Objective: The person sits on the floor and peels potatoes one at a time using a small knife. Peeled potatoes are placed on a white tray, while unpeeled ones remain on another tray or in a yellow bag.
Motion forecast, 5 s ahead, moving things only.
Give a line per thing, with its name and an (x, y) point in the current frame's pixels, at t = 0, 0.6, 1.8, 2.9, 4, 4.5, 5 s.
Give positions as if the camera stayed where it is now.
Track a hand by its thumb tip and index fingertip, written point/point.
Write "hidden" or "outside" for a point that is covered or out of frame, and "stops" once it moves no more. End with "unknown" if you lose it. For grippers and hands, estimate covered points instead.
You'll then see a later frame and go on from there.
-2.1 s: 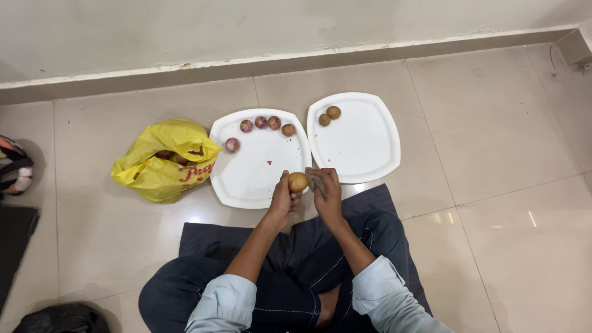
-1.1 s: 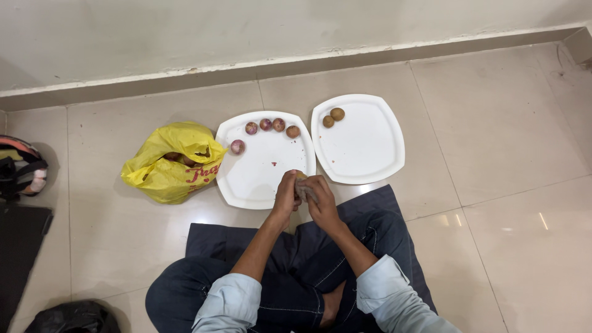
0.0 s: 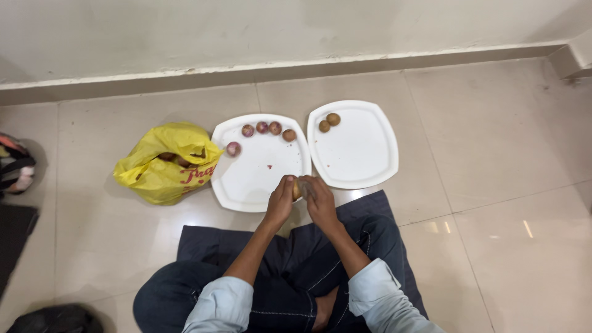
small grey cloth: (304, 190) (291, 191) (292, 179) (294, 193) (304, 193) stops
left hand: (289, 177)/(298, 182) (283, 175)/(297, 190) (281, 173)/(292, 193) (274, 172)/(289, 189) (288, 179)/(293, 198) (286, 182)/(294, 197) (282, 182)/(292, 200)
right hand: (313, 194)/(303, 177) (301, 203)/(287, 180) (294, 177)/(295, 171) (301, 189)/(296, 172) (313, 197)/(301, 183) (311, 195)/(301, 180) (302, 202)/(304, 183)

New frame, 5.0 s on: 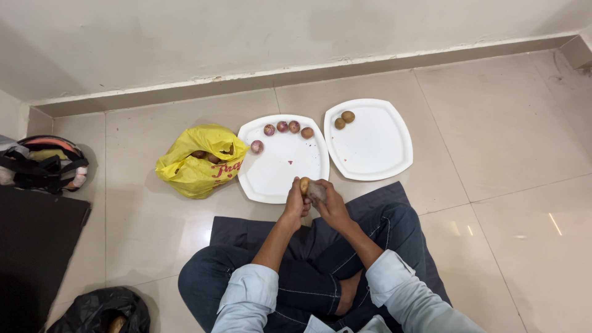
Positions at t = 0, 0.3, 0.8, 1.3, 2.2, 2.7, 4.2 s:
left hand: (297, 179)/(307, 195) (296, 176)/(305, 195) (301, 177)/(309, 190) (302, 179)/(309, 183) (303, 179)/(315, 184) (305, 180)/(315, 185) (302, 179)/(307, 184)

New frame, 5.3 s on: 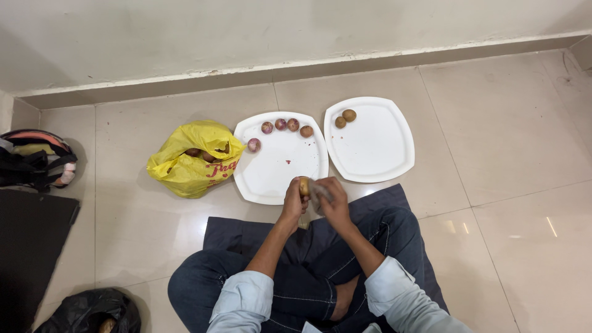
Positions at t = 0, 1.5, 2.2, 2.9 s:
brown potato: (303, 187) (317, 187) (311, 186) (308, 187)
left hand: (295, 181)/(309, 187) (323, 189)/(315, 180) (305, 178)/(314, 179) (301, 178)/(310, 180)

